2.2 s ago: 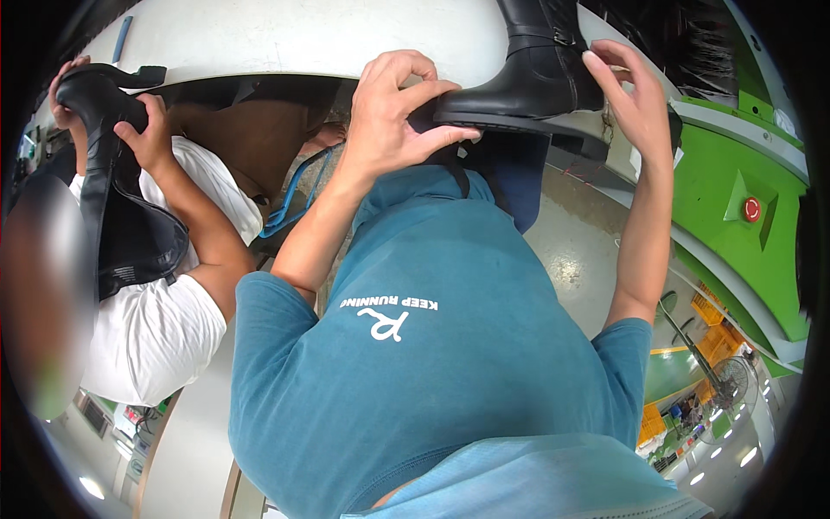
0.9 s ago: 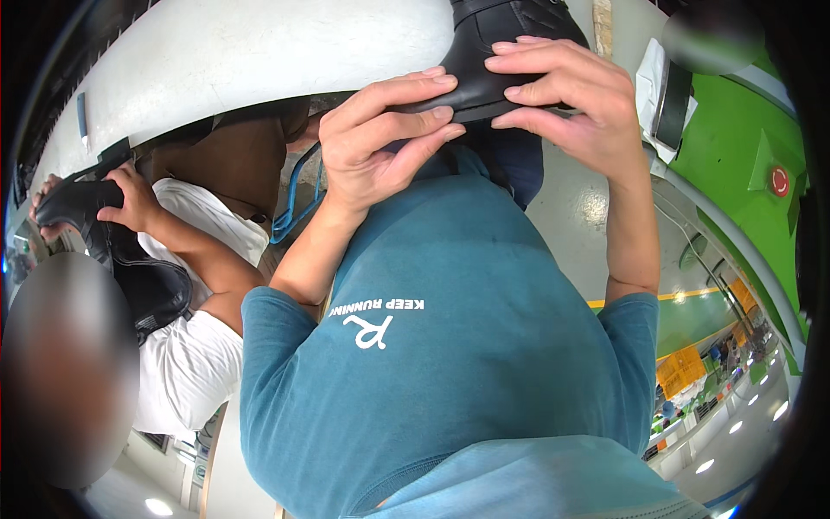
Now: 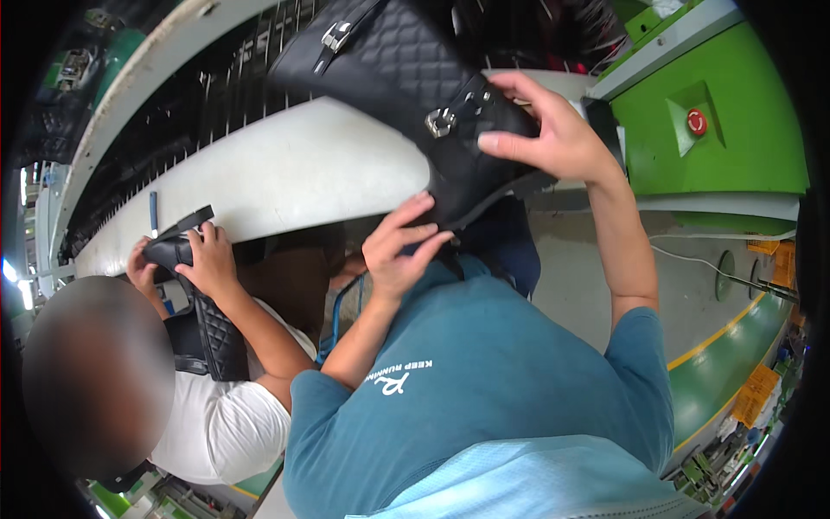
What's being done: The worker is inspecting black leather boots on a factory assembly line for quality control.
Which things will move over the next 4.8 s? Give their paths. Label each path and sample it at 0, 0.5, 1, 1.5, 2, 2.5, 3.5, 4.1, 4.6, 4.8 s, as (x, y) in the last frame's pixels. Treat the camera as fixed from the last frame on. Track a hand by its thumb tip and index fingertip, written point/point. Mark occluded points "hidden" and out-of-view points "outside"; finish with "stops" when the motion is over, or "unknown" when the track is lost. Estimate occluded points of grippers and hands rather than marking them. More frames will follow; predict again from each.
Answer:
black quilted leather boot with buckles: (434, 110) (354, 158) (389, 131) (399, 111) (399, 114) (387, 122) (370, 191) (368, 188) (375, 189) (377, 189)
left hand: (444, 231)/(431, 224) (454, 167)/(445, 90) (460, 138)/(437, 70) (468, 134)/(439, 67) (479, 142)/(450, 72) (441, 155)/(431, 82) (413, 226)/(373, 196) (404, 224)/(369, 198) (432, 202)/(405, 153) (432, 196)/(407, 148)
right hand: (484, 144)/(478, 90) (473, 152)/(465, 81) (515, 87)/(490, 64) (525, 72)/(485, 61) (537, 85)/(492, 67) (488, 123)/(489, 79) (429, 199)/(418, 184) (436, 199)/(415, 169) (444, 196)/(422, 185) (450, 199)/(429, 191)

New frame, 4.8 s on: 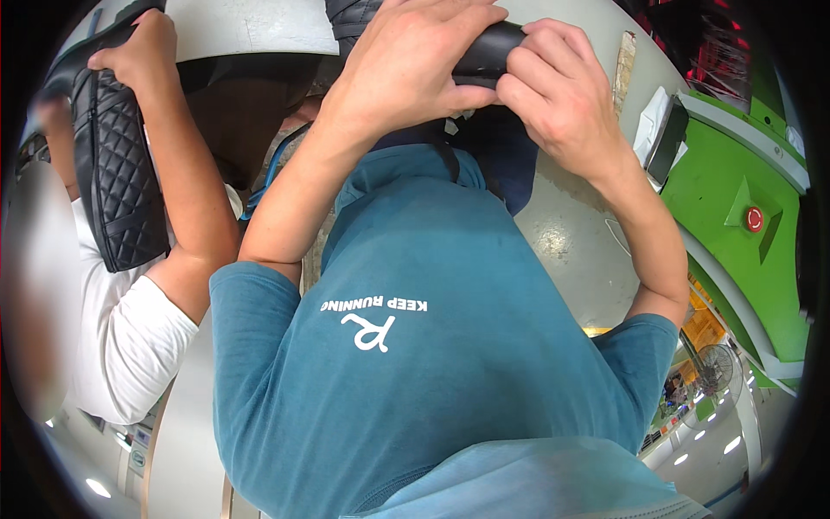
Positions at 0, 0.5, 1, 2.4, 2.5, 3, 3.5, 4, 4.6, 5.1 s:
black quilted leather boot with buckles: (421, 32) (433, 33) (446, 25) (516, 27) (514, 28) (503, 25) (502, 23) outside outside outside
left hand: (492, 79)/(505, 6) (513, 88)/(519, 17) (519, 82)/(519, 14) (470, 92)/(470, 31) (466, 91)/(470, 28) (458, 82)/(464, 27) (480, 80)/(452, 33) (468, 110)/(443, 75) (482, 74)/outside outside
right hand: (513, 95)/(503, 74) (498, 71)/(511, 50) (535, 75)/(538, 43) (495, 96)/(509, 73) (490, 98)/(504, 75) (487, 92)/(501, 65) (496, 96)/(530, 53) (565, 29)/outside (575, 125)/outside (425, 37)/outside

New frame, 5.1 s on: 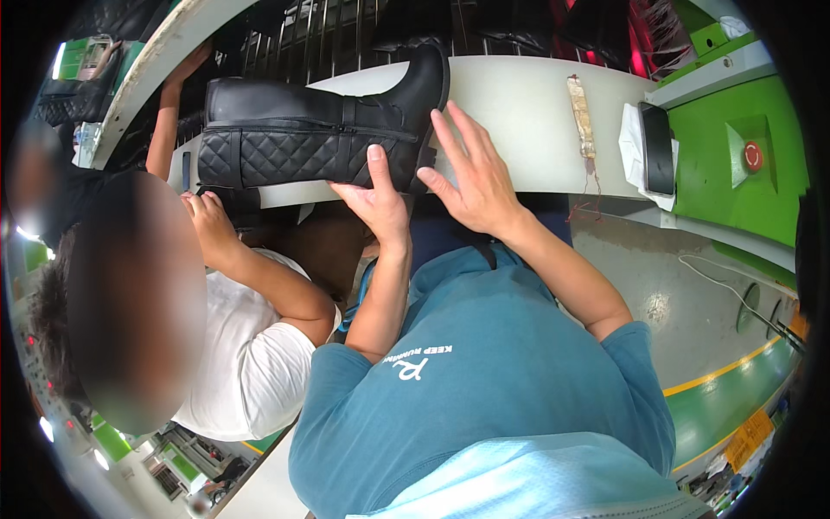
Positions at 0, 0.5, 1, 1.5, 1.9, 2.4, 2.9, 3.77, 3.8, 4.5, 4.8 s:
black quilted leather boot with buckles: (331, 134) (342, 141) (341, 142) (344, 133) (341, 122) (160, 9) hidden hidden hidden hidden hidden
left hand: (376, 148)/(337, 142) (391, 147)/(344, 140) (392, 146)/(346, 140) (410, 144)/(346, 141) (403, 140)/(350, 133) outside/(122, 19) outside (460, 72)/(440, 62) stops
right hand: (423, 171)/(442, 109) (402, 146)/(442, 91) (415, 144)/(445, 93) (449, 116)/(450, 109) (480, 102)/(478, 94) (476, 106)/(478, 102) (470, 106)/(472, 103) (441, 22)/(442, 16) (445, 23)/(446, 17) (459, 25)/(465, 11) (458, 25)/(460, 16)

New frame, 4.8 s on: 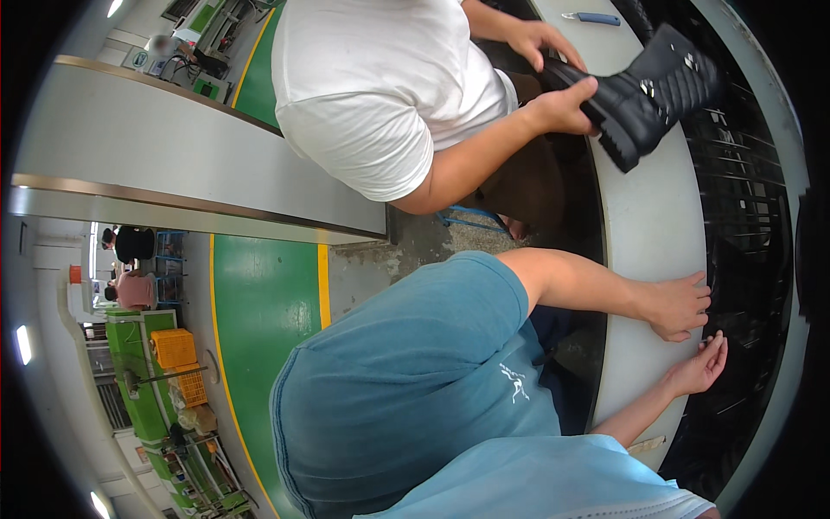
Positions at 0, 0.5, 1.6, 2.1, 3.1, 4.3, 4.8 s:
left hand: (682, 339)/(692, 320) (681, 341)/(691, 321) (682, 340)/(689, 320) (681, 342)/(691, 322) (678, 325)/(698, 306) (680, 318)/(698, 302) (715, 268)/(725, 239)
right hand: (718, 340)/(723, 339) (715, 341)/(721, 340) (714, 336)/(721, 339) (713, 338)/(721, 340) (705, 310)/(705, 317) (721, 324)/(704, 329) (711, 320)/(699, 330)

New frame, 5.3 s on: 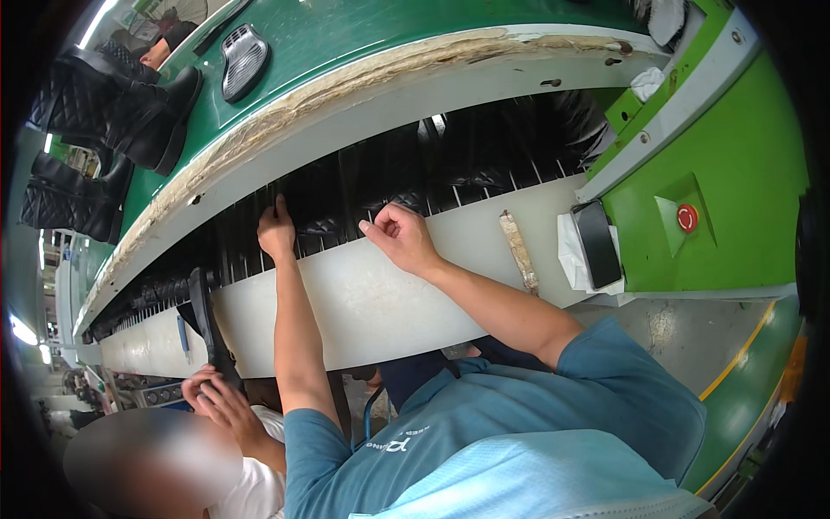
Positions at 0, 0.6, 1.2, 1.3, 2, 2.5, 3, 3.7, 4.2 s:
black leather boot with open zipper: (279, 195) (345, 315) (417, 371) (423, 375) (419, 392) (420, 391) (461, 336) (479, 316) (499, 317)
left hand: (281, 193)/(276, 209) (251, 281)/(272, 268) (368, 356)/(360, 311) (391, 354)/(385, 317) (370, 348)/(380, 337) (372, 338)/(387, 354) (364, 382)/(359, 346) (463, 323)/(469, 320) (546, 120)/(510, 121)
right hand: (362, 226)/(381, 233) (379, 188)/(386, 201) (474, 298)/(420, 286) (459, 294)/(415, 289) (396, 332)/(414, 326) (394, 332)/(392, 302) (432, 277)/(436, 269) (475, 259)/(454, 234) (442, 255)/(419, 231)

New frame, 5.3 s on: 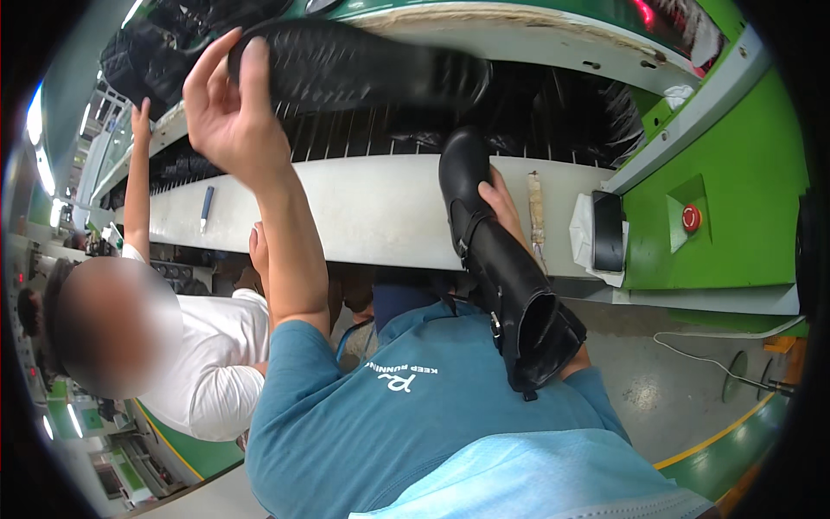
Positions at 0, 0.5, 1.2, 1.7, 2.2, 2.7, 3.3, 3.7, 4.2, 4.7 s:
black leather boot with open zipper: (503, 266) (528, 263) (515, 283) (457, 300) (454, 303) (454, 304) (456, 310) (457, 314) (456, 313) (457, 305)
black rubber boot sole: (357, 67) (410, 182) (431, 196) (423, 211) (422, 215) (422, 218) (423, 223) (424, 228) (426, 229) (406, 230)
left hand: (260, 43)/(230, 36) (371, 143)/(367, 134) (398, 163)/(397, 146) (406, 190)/(401, 154) (428, 202)/(404, 158) (427, 203)/(403, 163) (425, 208)/(404, 168) (427, 215)/(407, 175) (436, 215)/(416, 175) (403, 215)/(370, 176)
right hand: (483, 183)/(472, 162) (491, 175)/(480, 155) (497, 204)/(467, 195) (465, 243)/(444, 211) (458, 247)/(439, 215) (456, 251)/(435, 219) (457, 254)/(434, 223) (457, 257)/(435, 223) (459, 258)/(438, 223) (469, 261)/(471, 236)

